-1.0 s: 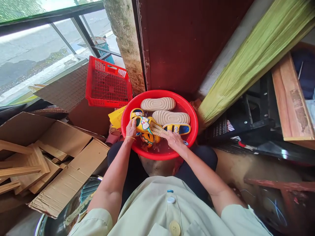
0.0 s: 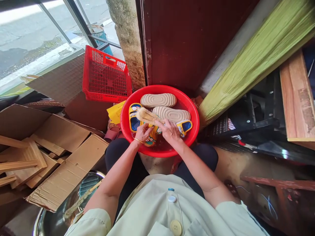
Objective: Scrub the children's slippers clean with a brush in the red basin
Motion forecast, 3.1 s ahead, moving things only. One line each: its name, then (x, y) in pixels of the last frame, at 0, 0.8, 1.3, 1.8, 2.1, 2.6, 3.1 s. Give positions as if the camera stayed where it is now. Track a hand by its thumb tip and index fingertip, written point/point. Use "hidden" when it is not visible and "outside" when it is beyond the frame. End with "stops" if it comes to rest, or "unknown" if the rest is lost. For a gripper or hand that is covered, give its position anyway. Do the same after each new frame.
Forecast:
scrub brush with pale bristles and blue handle: (149, 118) (163, 116) (173, 115) (148, 114) (172, 113) (174, 119) (162, 124)
yellow child's slipper with teal insole: (151, 125) (154, 116) (145, 112) (145, 112) (145, 112) hidden hidden
yellow child's slipper with blue insole: (184, 127) (169, 120) (157, 114) (154, 115) (160, 120) (151, 113) (153, 114)
left hand: (155, 129)/(154, 127) (150, 118)/(145, 110) (162, 127)/(157, 116) (160, 124)/(157, 117) (162, 127)/(159, 119) (149, 115)/(145, 111) (150, 116)/(148, 114)

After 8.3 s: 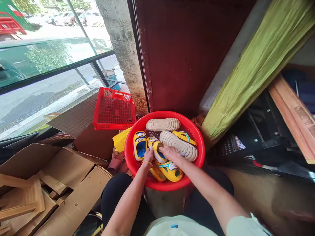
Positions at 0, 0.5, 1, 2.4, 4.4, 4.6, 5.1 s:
scrub brush with pale bristles and blue handle: hidden (163, 150) (176, 153) (174, 142) (181, 132) (183, 130) (182, 125)
yellow child's slipper with teal insole: (185, 138) (185, 138) (185, 138) (185, 138) (185, 138) (177, 136) (172, 132)
yellow child's slipper with blue insole: (157, 149) (158, 149) (158, 148) (156, 145) (160, 137) (160, 136) (163, 137)
right hand: (163, 150)/(160, 150) (166, 153)/(162, 153) (182, 158)/(177, 153) (174, 148)/(170, 141) (181, 144)/(183, 129) (183, 142)/(186, 128) (178, 135)/(182, 125)

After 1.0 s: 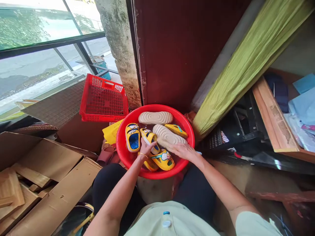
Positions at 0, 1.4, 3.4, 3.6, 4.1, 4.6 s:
scrub brush with pale bristles and blue handle: (168, 146) (166, 135) (173, 127) (176, 124) (175, 119) (166, 124)
yellow child's slipper with teal insole: (176, 130) (176, 130) (176, 130) (169, 130) (165, 125) (156, 129)
yellow child's slipper with blue insole: (150, 141) (149, 138) (153, 130) (153, 130) (156, 131) hidden
left hand: (157, 143)/(147, 135) (147, 138)/(148, 138) (154, 136)/(150, 130) (153, 136)/(150, 130) (157, 135)/(152, 127) (154, 129)/(153, 125)
right hand: (173, 150)/(169, 146) (167, 140)/(162, 134) (173, 138)/(175, 123) (175, 136)/(178, 122) (171, 129)/(175, 119) (164, 132)/(163, 126)

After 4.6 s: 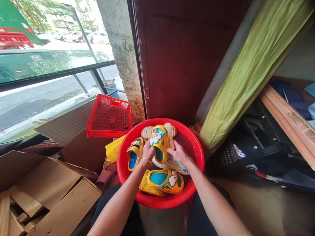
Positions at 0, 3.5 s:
yellow child's slipper with teal insole: (159, 143) (175, 143)

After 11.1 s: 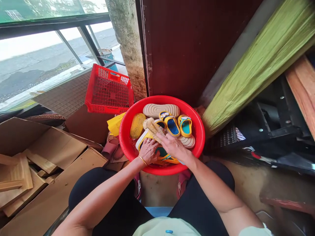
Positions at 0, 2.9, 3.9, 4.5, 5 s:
scrub brush with pale bristles and blue handle: (156, 131) (167, 134) (165, 126) (163, 134) (165, 131)
yellow child's slipper with blue insole: (147, 136) (147, 126) (157, 126) (156, 132) (156, 132)
left hand: (158, 152)/(160, 147) (144, 122)/(151, 122) (158, 125)/(163, 126) (143, 134)/(138, 124) (146, 130)/(139, 122)
right hand: (165, 140)/(159, 130) (166, 139)/(164, 127) (168, 136)/(165, 126) (169, 143)/(164, 135) (170, 139)/(165, 131)

